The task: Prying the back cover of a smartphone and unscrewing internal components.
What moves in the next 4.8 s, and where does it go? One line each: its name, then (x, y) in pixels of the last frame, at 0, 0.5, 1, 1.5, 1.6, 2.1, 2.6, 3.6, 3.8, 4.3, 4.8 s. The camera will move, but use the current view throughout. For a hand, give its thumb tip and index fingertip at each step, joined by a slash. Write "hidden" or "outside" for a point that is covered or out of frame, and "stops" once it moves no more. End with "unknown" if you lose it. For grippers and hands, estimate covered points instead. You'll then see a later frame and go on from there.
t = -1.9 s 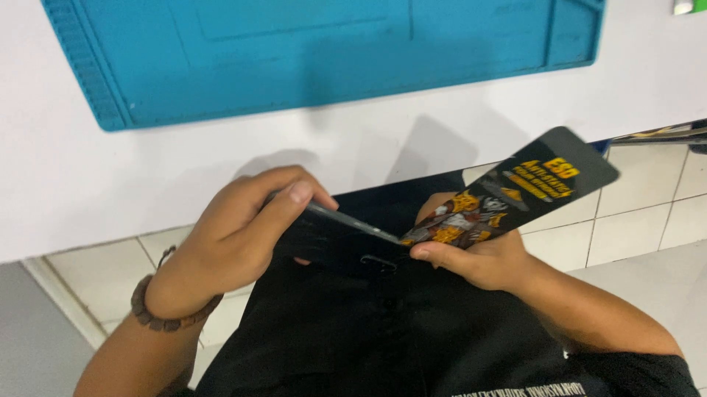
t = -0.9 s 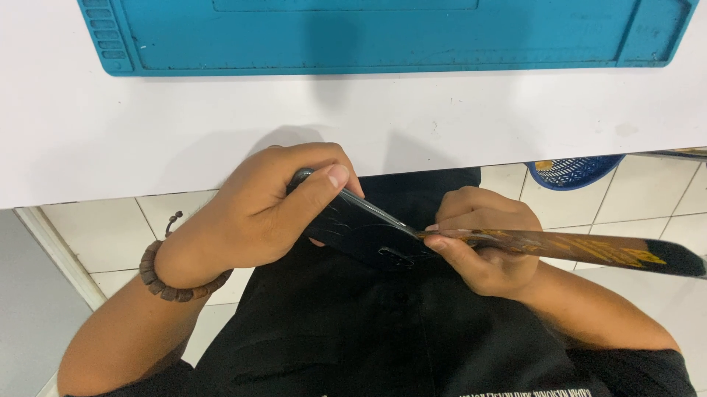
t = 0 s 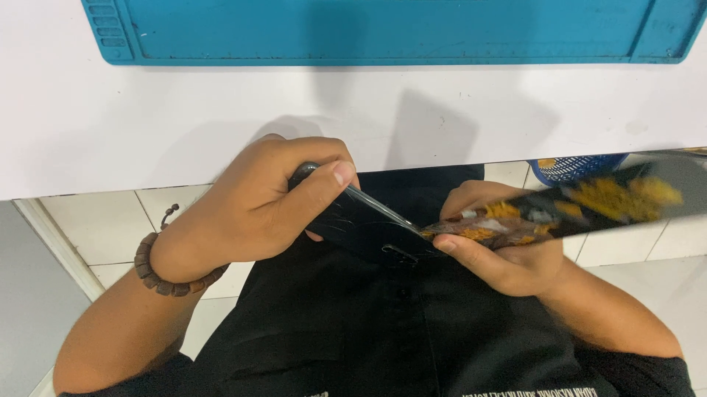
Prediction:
black ESD printed plastic card: (563, 207) (565, 218) (569, 223) (567, 220) (565, 195) (566, 190) (564, 199) (564, 181) (562, 177) (568, 185) (566, 185)
left hand: (350, 167)/(338, 212) (352, 166)/(337, 209) (349, 164)/(331, 211) (348, 166)/(329, 212) (348, 165)/(329, 212) (352, 163)/(315, 213) (353, 165)/(308, 206) (358, 167)/(307, 211) (363, 170)/(307, 211) stops
right hand: (440, 240)/(442, 235) (428, 229)/(440, 229) (428, 227)/(439, 230) (424, 226)/(439, 234) (423, 227)/(445, 237) (421, 226)/(448, 244) (417, 222)/(443, 238) (418, 220)/(434, 228) (424, 222)/(440, 238) stops

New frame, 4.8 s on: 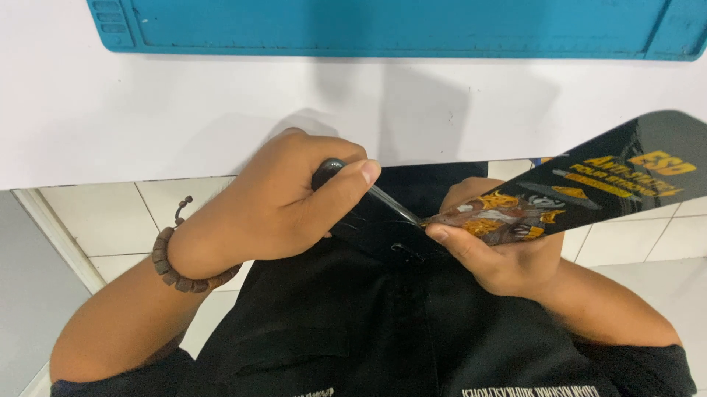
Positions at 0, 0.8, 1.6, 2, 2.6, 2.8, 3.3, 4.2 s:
black ESD printed plastic card: (574, 185) (572, 188) (572, 157) (574, 149) (575, 133) (575, 148) (585, 134) (585, 122)
left hand: (372, 168)/(314, 206) (368, 166)/(311, 202) (379, 164)/(317, 204) (377, 165)/(315, 197) (383, 169)/(320, 202) (388, 168)/(322, 200) (394, 168)/(328, 204) (381, 154)/(332, 207)
right hand: (430, 226)/(455, 242) (437, 217)/(417, 221) (421, 216)/(439, 216) (416, 211)/(436, 202) (419, 212)/(440, 190) (421, 213)/(439, 225) (418, 206)/(439, 195) (425, 211)/(443, 196)

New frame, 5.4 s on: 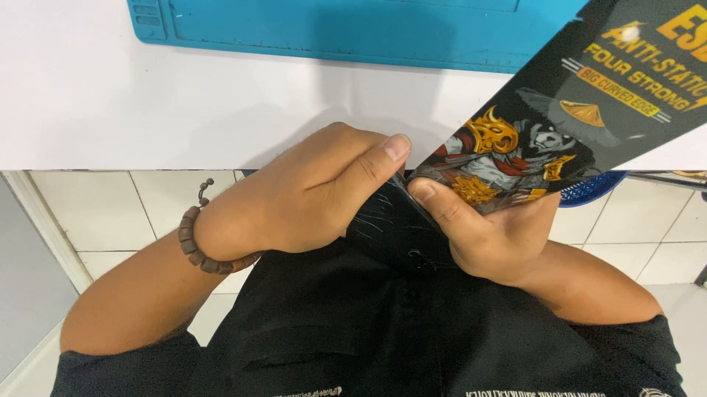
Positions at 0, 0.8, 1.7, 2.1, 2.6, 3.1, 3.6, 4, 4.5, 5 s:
black smartphone: (402, 210) (409, 215) (318, 205) (377, 241) (384, 224) (385, 217) (384, 223) (362, 167) outside outside
cracked phone back cover: (398, 221) (403, 224) (323, 215) (380, 254) (385, 249) (387, 259) (383, 268) (379, 232) (361, 57) outside
black ESD printed plastic card: (580, 108) (590, 103) (486, 48) (606, 129) (596, 127) (619, 159) (644, 133) (668, 65) outside outside
left hand: (406, 142)/(352, 190) (405, 149)/(381, 209) (302, 151)/(284, 206) (339, 180)/(414, 215) (334, 142)/(443, 217) (328, 152)/(451, 236) (309, 180)/(454, 241) (295, 121)/(457, 179) (274, 21)/outside outside
right hand: (418, 185)/(460, 145) (431, 179)/(451, 155) (359, 139)/(406, 171) (434, 206)/(472, 158) (427, 229)/(469, 182) (430, 242)/(479, 205) (452, 250)/(474, 188) (460, 182)/(495, 107) unknown

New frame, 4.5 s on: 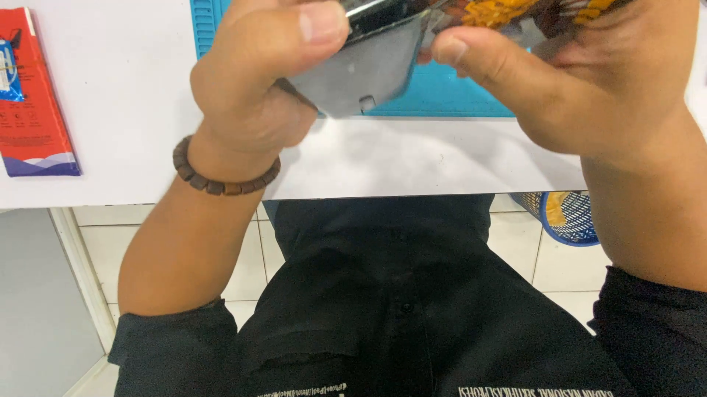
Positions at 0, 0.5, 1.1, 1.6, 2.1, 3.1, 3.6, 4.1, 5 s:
black smartphone: (370, 22) outside outside outside outside (337, 12) (352, 9) (309, 0) (365, 2)
cracked phone back cover: (359, 68) (377, 23) (388, 6) (368, 18) (348, 14) (340, 30) (354, 24) (330, 12) (379, 11)
black ESD printed plastic card: (536, 19) outside outside (465, 0) (452, 5) outside outside outside outside
left hand: (312, 53)/(317, 34) outside outside (373, 12)/outside outside (267, 51)/(229, 54) (270, 50)/(244, 58) (260, 94)/(238, 99) (351, 77)/outside

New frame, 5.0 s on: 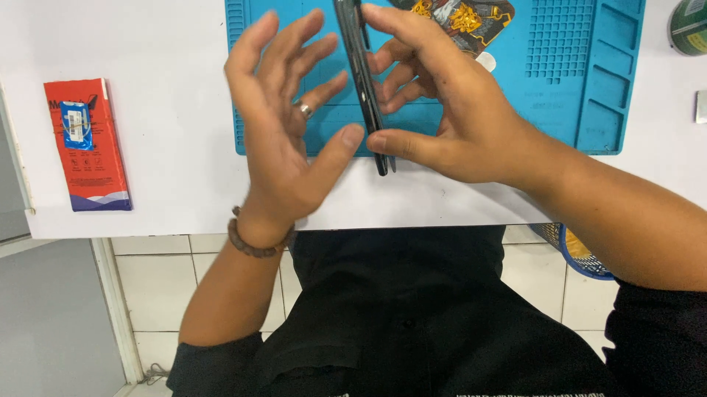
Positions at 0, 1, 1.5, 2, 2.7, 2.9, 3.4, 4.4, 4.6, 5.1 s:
black smartphone: (362, 77) (380, 52) (376, 53) (374, 54) (378, 59) stops
cracked phone back cover: (373, 83) (388, 50) (384, 51) (382, 52) (388, 57) stops
left hand: (353, 131)/(280, 36) (384, 106)/outside (383, 101)/outside (381, 102)/outside (382, 99)/outside (380, 98)/outside (390, 71)/outside (380, 84)/outside (385, 88)/outside (388, 91)/outside
right hand: (369, 145)/(374, 15) (388, 137)/(395, 28) (391, 134)/(390, 40) (390, 131)/(387, 44) (394, 125)/(388, 39) (394, 124)/(384, 39) (408, 95)/(387, 30) (396, 111)/(387, 40) (399, 116)/(387, 44) (399, 122)/(390, 50)

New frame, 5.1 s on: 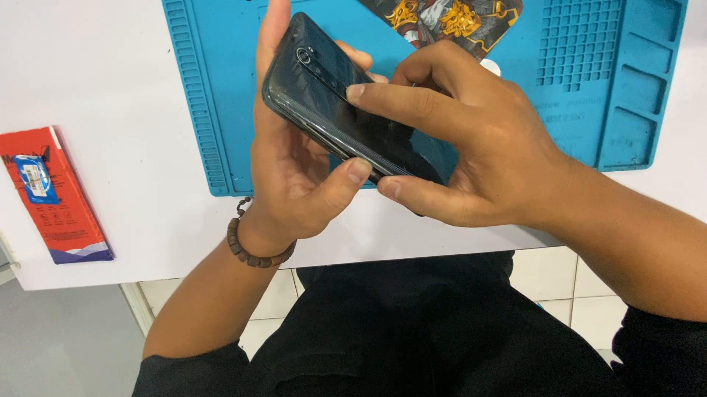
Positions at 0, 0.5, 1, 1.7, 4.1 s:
black smartphone: (347, 116) (348, 116) (349, 117) (359, 167) (321, 228)
cracked phone back cover: (356, 112) (357, 113) (359, 115) (385, 129) (371, 188)
left hand: (359, 165)/(278, 11) (359, 165)/(277, 9) (369, 175)/(287, 8) (376, 171)/(306, 14) (335, 111)/(348, 66)
right hand: (381, 180)/(361, 96) (384, 180)/(360, 98) (388, 190)/(358, 92) (410, 205)/(360, 78) (399, 111)/(378, 99)

